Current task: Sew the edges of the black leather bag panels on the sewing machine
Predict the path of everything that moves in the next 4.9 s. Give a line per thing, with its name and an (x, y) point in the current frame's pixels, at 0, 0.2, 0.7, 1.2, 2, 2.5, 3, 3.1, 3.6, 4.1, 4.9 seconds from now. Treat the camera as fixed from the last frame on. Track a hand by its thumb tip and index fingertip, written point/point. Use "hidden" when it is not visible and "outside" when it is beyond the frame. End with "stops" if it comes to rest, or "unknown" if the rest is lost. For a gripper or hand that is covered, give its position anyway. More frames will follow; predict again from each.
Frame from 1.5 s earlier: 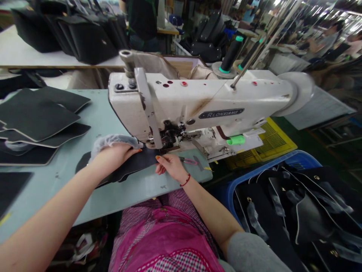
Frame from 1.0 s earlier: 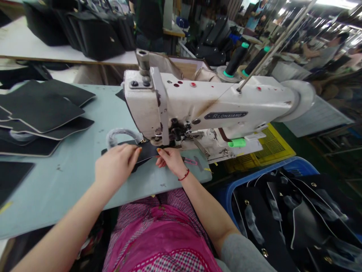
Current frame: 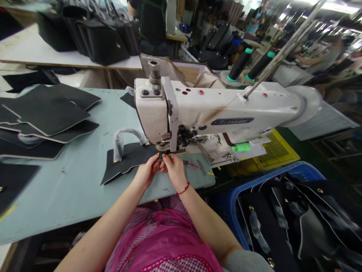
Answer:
black leather bag panel with plastic-wrapped handle: (130, 159) (129, 160) (129, 162) (129, 160) (134, 177) (139, 183) (146, 186) (150, 189) (159, 180) (162, 190) (158, 195)
left hand: (159, 155)/(155, 165) (160, 155)/(156, 163) (161, 155)/(156, 165) (161, 151)/(153, 161) (159, 149)/(163, 158) (146, 141)/(148, 139) unknown
right hand: (163, 154)/(163, 164) (163, 154)/(164, 163) (167, 166)/(164, 173) (165, 176)/(164, 183) (170, 171)/(166, 174) (157, 154)/(153, 159) (158, 156)/(160, 166) (159, 156)/(162, 166) (161, 163)/(167, 171) (164, 181)/(164, 181) (166, 180)/(169, 188)

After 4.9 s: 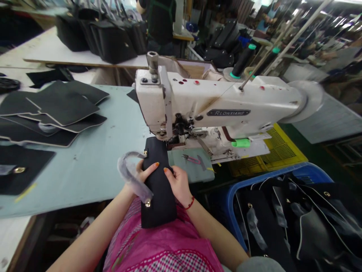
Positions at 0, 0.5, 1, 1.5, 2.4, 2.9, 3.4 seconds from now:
black leather bag panel with plastic-wrapped handle: (157, 183) (160, 185) (158, 176) (156, 165) (153, 155) (147, 151) (146, 150)
right hand: (165, 169)/(168, 178) (166, 168)/(169, 176) (164, 160)/(165, 166) (162, 151)/(163, 157) (166, 144)/(166, 153) (164, 143)/(162, 152) (164, 144)/(162, 152)

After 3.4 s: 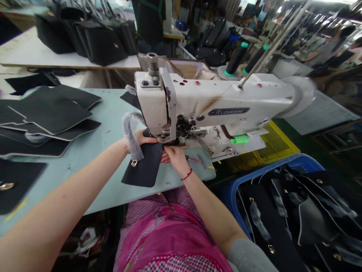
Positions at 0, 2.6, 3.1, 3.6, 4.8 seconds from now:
sewing machine handwheel: (301, 96) (301, 91) (297, 91) (292, 92) (292, 92)
right hand: (164, 146)/(162, 154) (316, 76)/(307, 87) unknown

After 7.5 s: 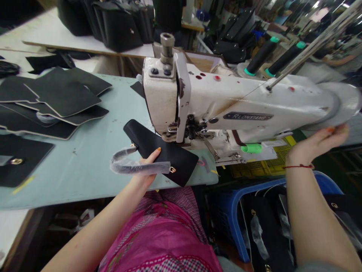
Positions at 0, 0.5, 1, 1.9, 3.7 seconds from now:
black leather bag panel with plastic-wrapped handle: (160, 153) (160, 154) (160, 154) (155, 142) (156, 147)
right hand: (325, 136)/(337, 124) (179, 146)/(185, 154) (176, 147)/(180, 154) (170, 146)/(175, 157) (172, 162)/(170, 170)

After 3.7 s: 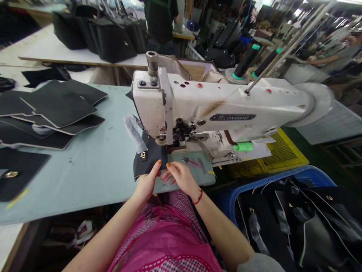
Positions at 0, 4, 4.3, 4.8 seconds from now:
black leather bag panel with plastic-wrapped handle: (151, 151) (133, 161) stops
right hand: (167, 164)/(166, 172) (172, 159)/(169, 162) (159, 150)/(157, 159) (159, 153)/(162, 163)

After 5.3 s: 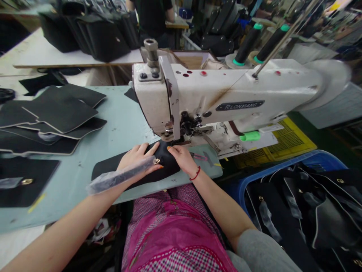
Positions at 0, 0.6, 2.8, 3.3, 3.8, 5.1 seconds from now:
black leather bag panel with plastic-wrapped handle: (137, 168) (137, 163) (131, 152) (133, 155) (131, 155) (140, 179)
left hand: (160, 164)/(157, 143) (161, 162)/(157, 141) (155, 135)/(152, 137) (161, 161)/(166, 162) unknown
right hand: (168, 147)/(173, 156) (176, 164)/(178, 172) (167, 143)/(166, 153) (167, 144)/(166, 154) (172, 150)/(169, 160) (176, 154)/(171, 158)

